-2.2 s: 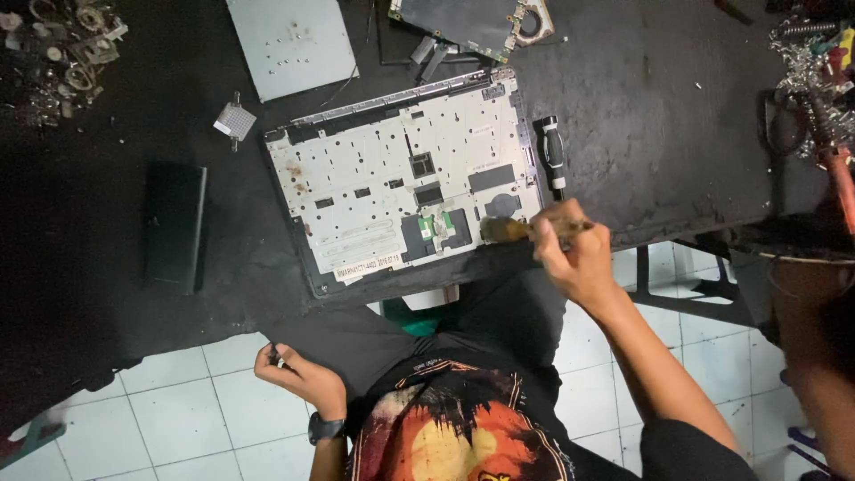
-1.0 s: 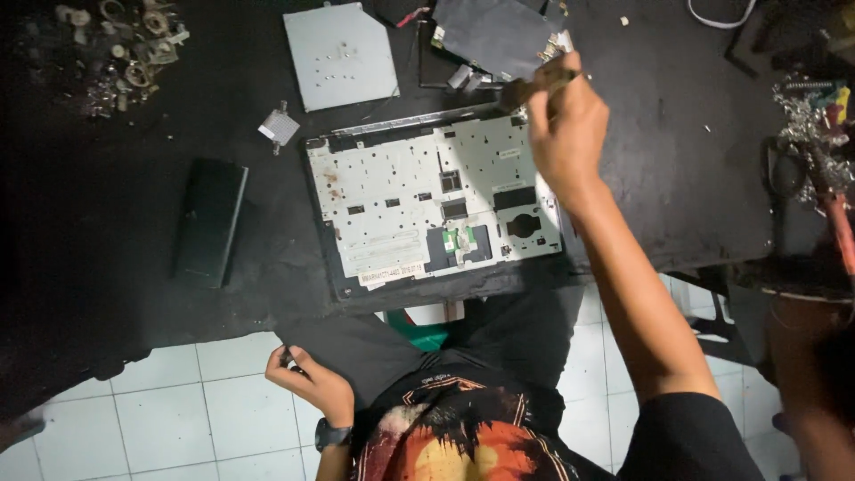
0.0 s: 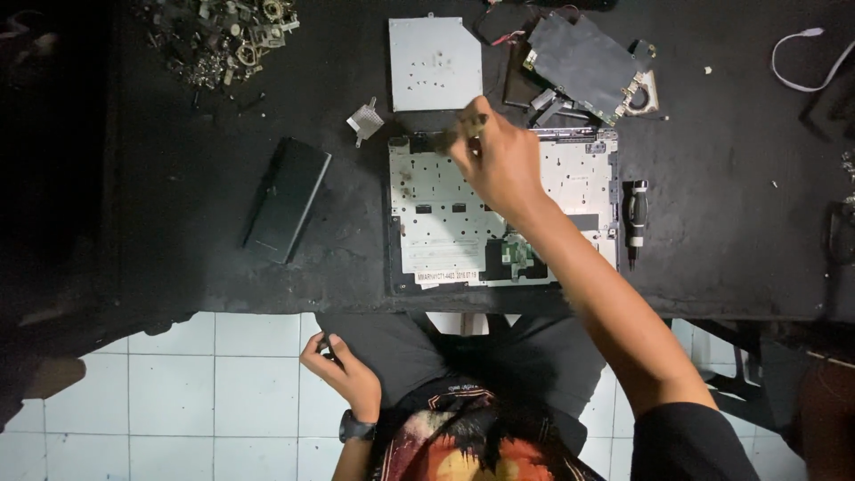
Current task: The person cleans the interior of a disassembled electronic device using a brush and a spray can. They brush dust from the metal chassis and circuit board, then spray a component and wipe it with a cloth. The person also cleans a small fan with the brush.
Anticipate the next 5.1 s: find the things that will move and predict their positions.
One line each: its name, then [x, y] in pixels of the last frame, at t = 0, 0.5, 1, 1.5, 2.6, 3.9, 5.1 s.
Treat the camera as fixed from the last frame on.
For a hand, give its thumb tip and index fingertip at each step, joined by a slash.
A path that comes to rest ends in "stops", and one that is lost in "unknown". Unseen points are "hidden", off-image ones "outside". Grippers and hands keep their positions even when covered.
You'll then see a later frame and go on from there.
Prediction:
wooden-handled paintbrush: [464, 135] [626, 135] [649, 132] [653, 159] [420, 186] [425, 242] [525, 177]
right hand: [462, 130]/[467, 128] [643, 136]/[641, 138] [663, 120]/[664, 133] [663, 159]/[663, 164] [417, 194]/[423, 194] [428, 252]/[428, 252] [542, 175]/[530, 188]

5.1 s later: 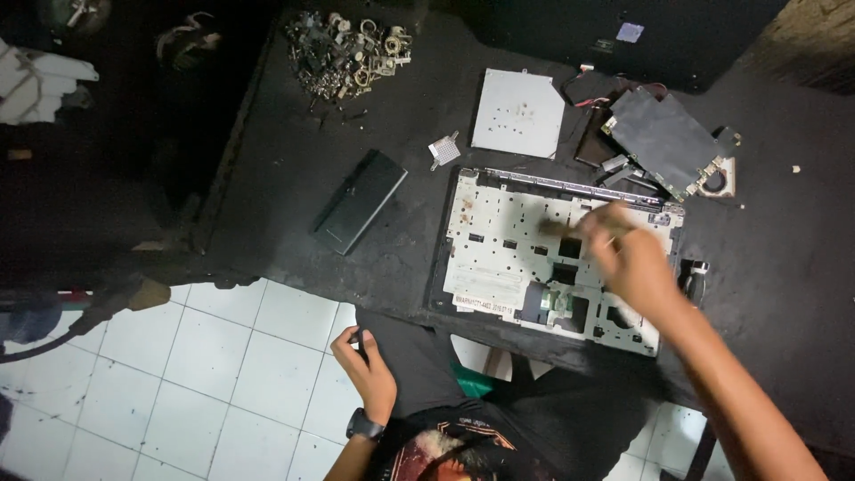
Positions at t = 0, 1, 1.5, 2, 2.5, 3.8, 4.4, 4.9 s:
wooden-handled paintbrush: [583, 230] [623, 226] [653, 236] [673, 249] [623, 299] [661, 295] [612, 346] [547, 331]
left hand: [364, 337]/[360, 330] [363, 337]/[360, 330] [363, 337]/[361, 331] [363, 337]/[359, 331] [473, 296]/[470, 263] [516, 269]/[519, 225] stops
right hand: [599, 232]/[585, 242] [630, 232]/[622, 233] [660, 242]/[654, 236] [676, 255]/[674, 246] [630, 307]/[615, 300] [662, 315]/[663, 303] [601, 354]/[593, 336] [546, 340]/[536, 329]

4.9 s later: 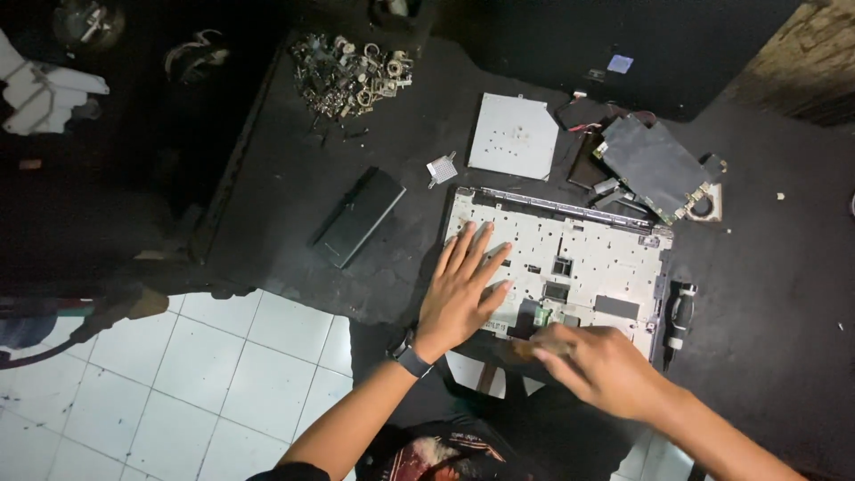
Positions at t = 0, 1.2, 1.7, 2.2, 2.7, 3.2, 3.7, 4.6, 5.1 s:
wooden-handled paintbrush: [541, 349] [555, 225] [672, 201] [778, 300] [732, 303] [740, 307] stops
left hand: [511, 286]/[512, 242] [470, 271]/[487, 229] [474, 273]/[497, 234] [474, 274]/[504, 244] [498, 274]/[505, 246] [495, 273]/[506, 257] stops
right hand: [541, 357]/[531, 347] [564, 248]/[572, 238] [693, 198]/[695, 210] [791, 325]/[801, 341] [758, 329]/[776, 336] [762, 305]/[777, 297] [618, 194]/[681, 129] [622, 201]/[663, 137] [650, 174]/[690, 124]

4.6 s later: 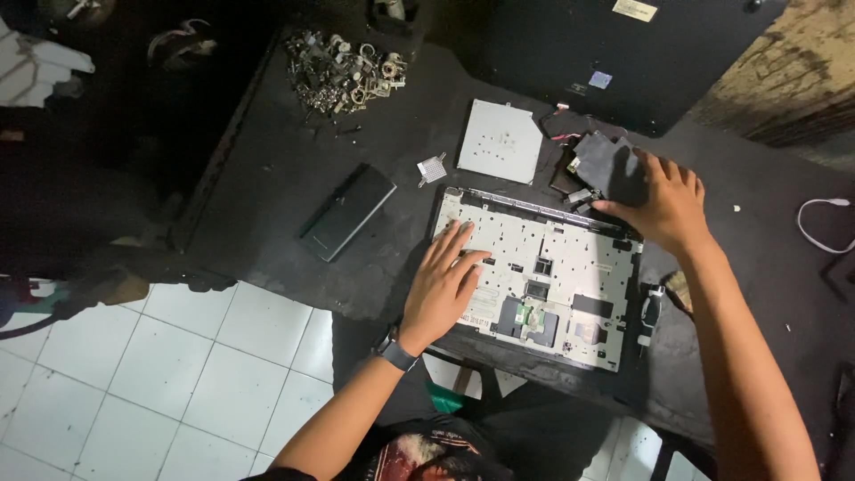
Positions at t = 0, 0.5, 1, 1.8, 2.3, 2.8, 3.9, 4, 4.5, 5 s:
laptop motherboard with black film backing: [620, 172] [620, 173] [674, 220] [582, 265] [585, 262] [582, 262] [578, 263] [580, 263] [584, 261] [587, 261]
left hand: [479, 270]/[490, 255] [479, 270]/[490, 256] [480, 271]/[492, 255] [537, 267]/[538, 244] [548, 275]/[532, 237] [547, 274]/[531, 239] [546, 276]/[531, 241] [546, 276]/[532, 241] [547, 273]/[538, 238] [546, 271]/[542, 237]
right hand: [598, 206]/[635, 150] [623, 183]/[659, 139] [644, 211]/[655, 215] [628, 246]/[636, 245] [623, 246]/[628, 244] [623, 245]/[628, 244] [624, 252]/[627, 245] [625, 255]/[628, 245] [624, 279]/[640, 280] [621, 279]/[641, 269]

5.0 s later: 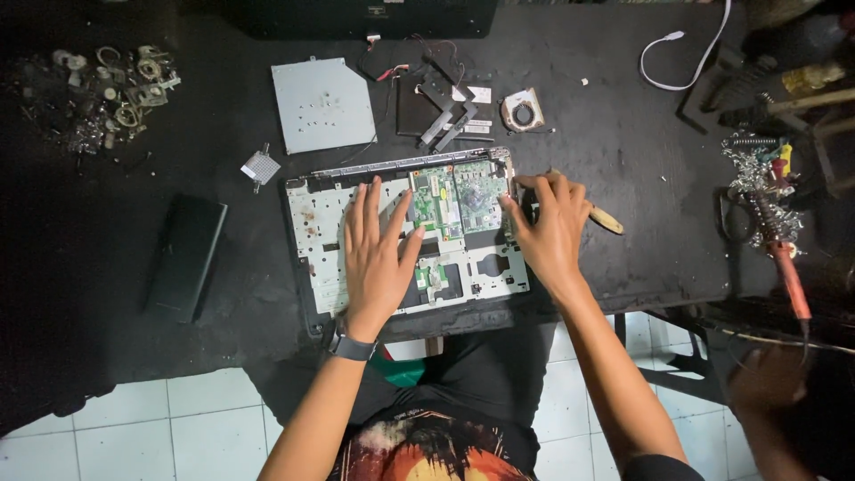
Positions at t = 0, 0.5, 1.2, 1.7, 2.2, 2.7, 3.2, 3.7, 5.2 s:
black and white screwdriver: [539, 230] [539, 230] [539, 230] [539, 228] [570, 218] [440, 136] [289, 82] [287, 78] [296, 89]
left hand: [424, 229]/[408, 194] [423, 229]/[410, 195] [363, 237]/[364, 219] unknown
right hand: [502, 201]/[517, 184] [495, 190]/[499, 165] [583, 264]/[577, 258] [536, 237]/[553, 243] [563, 230]/[568, 227] [433, 143]/[474, 91] [293, 100]/[293, 44] [292, 96]/[294, 36] [298, 105]/[301, 49]

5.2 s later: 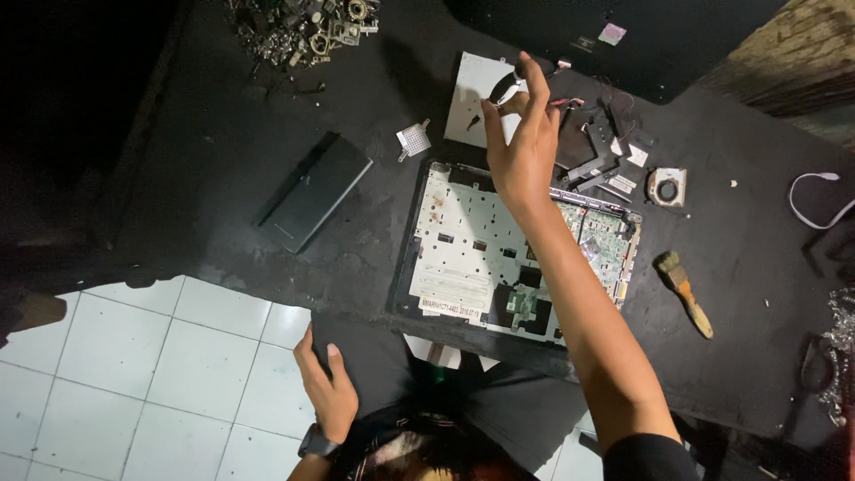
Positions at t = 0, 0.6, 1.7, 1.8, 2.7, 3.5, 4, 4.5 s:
black and white screwdriver: [501, 90] [589, 215] outside outside [678, 447] [611, 195] [588, 199] [583, 197]
left hand: [329, 348]/[312, 327] [330, 365]/[326, 348] [598, 451]/[586, 431] [594, 448]/[584, 430] [575, 413]/[566, 398] [560, 286]/[541, 253] [559, 283]/[544, 250] [568, 284]/[548, 252]
right hand: [487, 103]/[531, 58] [565, 227]/[638, 187] [657, 476]/outside [651, 480]/outside [614, 450]/[756, 480] [585, 205]/[656, 187] [568, 206]/[622, 185] [558, 204]/[607, 185]

